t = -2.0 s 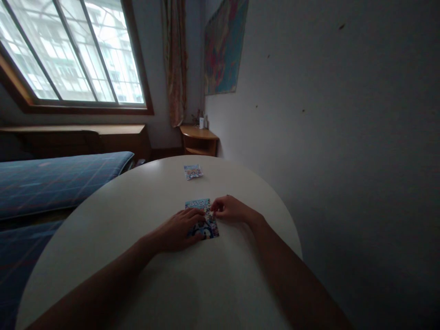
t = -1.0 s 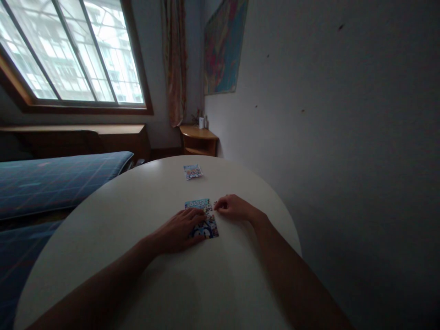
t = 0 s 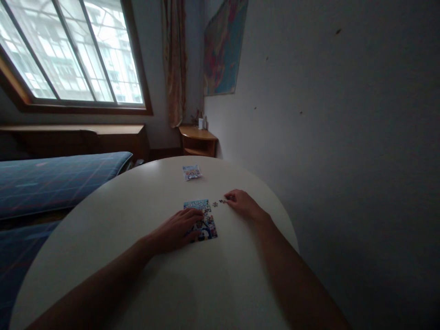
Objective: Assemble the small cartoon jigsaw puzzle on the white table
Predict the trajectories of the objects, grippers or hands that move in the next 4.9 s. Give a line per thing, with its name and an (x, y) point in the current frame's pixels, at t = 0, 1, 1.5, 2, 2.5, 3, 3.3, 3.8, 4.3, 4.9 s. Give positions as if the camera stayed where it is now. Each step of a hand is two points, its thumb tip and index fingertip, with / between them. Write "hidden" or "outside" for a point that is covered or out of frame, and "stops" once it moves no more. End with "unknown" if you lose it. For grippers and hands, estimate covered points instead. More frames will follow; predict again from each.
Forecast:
small jigsaw piece: (214, 204) (215, 202) (217, 204) (216, 204) (214, 206) (212, 207) (206, 207) (192, 212) (191, 212) (191, 216)
left hand: (200, 232)/(206, 222) (184, 212)/(186, 202) (188, 219)/(189, 204) stops
right hand: (226, 202)/(224, 197) (215, 205)/(215, 203) (216, 210)/(216, 208) (216, 212)/(214, 206) (217, 211)/(214, 209) (215, 213)/(211, 209) (206, 209)/(204, 209) (194, 214)/(190, 213) (194, 215)/(189, 214) (194, 219)/(189, 218)

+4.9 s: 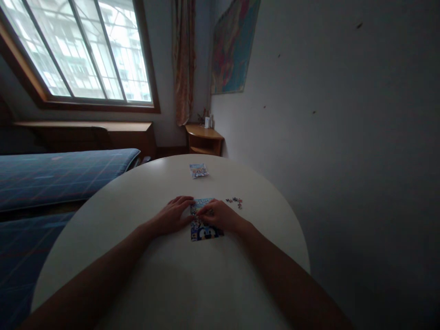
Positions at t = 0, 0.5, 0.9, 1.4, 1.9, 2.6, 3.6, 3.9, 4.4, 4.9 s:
small jigsaw piece: (198, 214) (198, 212) (199, 207) (203, 204) (201, 208) (199, 212) (201, 212) (200, 213) hidden hidden
right hand: (201, 218)/(196, 216) (202, 214)/(197, 212) (202, 209)/(197, 208) (204, 207)/(200, 204) (203, 211)/(198, 207) (202, 216)/(197, 214) (204, 213)/(201, 211) (201, 223)/(200, 214) stops

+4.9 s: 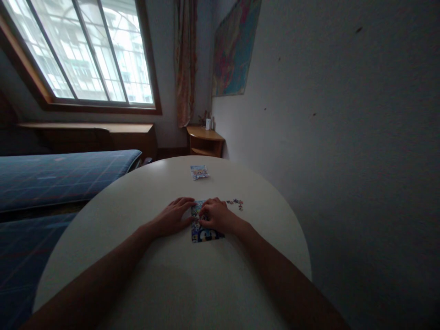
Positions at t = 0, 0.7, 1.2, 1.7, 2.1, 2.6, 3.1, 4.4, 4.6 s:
small jigsaw piece: hidden hidden hidden hidden hidden hidden (235, 202) (222, 206) (218, 205)
right hand: (199, 223)/(200, 217) (215, 218)/(214, 212) (212, 221)/(211, 215) (212, 220)/(210, 217) (212, 215)/(212, 206) (208, 217)/(210, 198) (238, 203)/(235, 201) (222, 210)/(222, 206) (221, 209)/(218, 206)

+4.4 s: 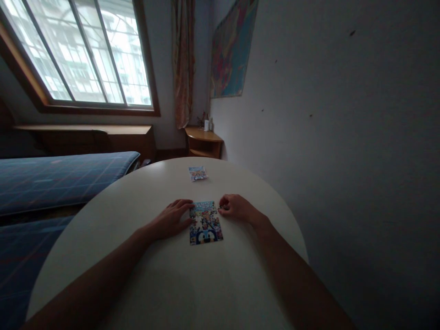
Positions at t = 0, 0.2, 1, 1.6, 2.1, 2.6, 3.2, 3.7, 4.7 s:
small jigsaw piece: (221, 207) (217, 206) (206, 210) (202, 210) (201, 213) (201, 214) (201, 218) (200, 222) hidden
left hand: (191, 219)/(195, 207) (192, 220)/(196, 207) (193, 214)/(196, 207) (198, 213)/(199, 214) (197, 215)/(199, 215) (197, 216)/(199, 216) (196, 226)/(198, 225) (193, 226)/(196, 228) (197, 230)/(203, 230)
right hand: (221, 212)/(220, 207) (220, 211)/(216, 207) (205, 212)/(208, 208) (204, 213)/(203, 209) (205, 215)/(203, 212) (204, 216)/(202, 214) (206, 220)/(203, 218) (204, 226)/(202, 225) (240, 214)/(241, 212)

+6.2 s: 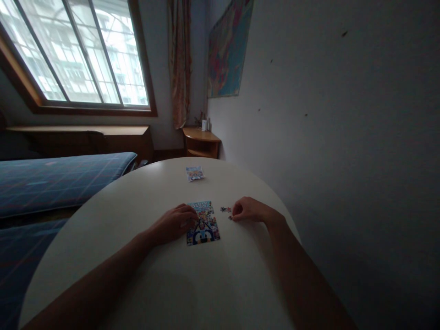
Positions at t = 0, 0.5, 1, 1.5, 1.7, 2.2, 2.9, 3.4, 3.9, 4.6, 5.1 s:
small jigsaw piece: (230, 217) (224, 220) (217, 219) (201, 213) (201, 214) (197, 215) (190, 213) (196, 215) (197, 216) hidden hidden
left hand: (193, 223)/(199, 223) (193, 222)/(199, 223) (194, 225)/(201, 224) (195, 215)/(199, 212) (196, 217)/(200, 216) (193, 217)/(196, 217) (190, 212)/(191, 213) (193, 214)/(194, 215) (193, 216)/(194, 219) (192, 216)/(191, 206) (192, 216)/(190, 206)
right hand: (234, 220)/(234, 219) (227, 222)/(226, 221) (220, 221)/(217, 220) (205, 216)/(203, 215) (203, 217)/(202, 214) (207, 214)/(202, 206) (207, 217)/(202, 214) (206, 218)/(200, 216) (204, 222)/(197, 219) (226, 208)/(226, 206) (222, 213)/(222, 208)

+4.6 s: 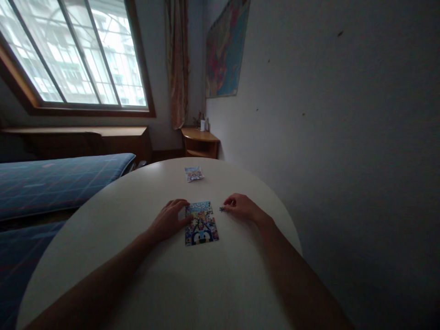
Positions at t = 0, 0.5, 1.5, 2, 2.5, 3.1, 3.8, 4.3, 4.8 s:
small bluish jigsaw piece: (222, 209) (221, 210) (218, 213) (217, 214) (215, 213) (211, 213) (212, 213) (210, 213) hidden
right hand: (225, 207)/(225, 205) (221, 212)/(222, 207) (220, 215)/(219, 212) (219, 214)/(219, 212) (216, 215)/(218, 213) (213, 215)/(212, 214) (214, 215)/(211, 215) (211, 215)/(209, 214) (236, 202)/(234, 202)

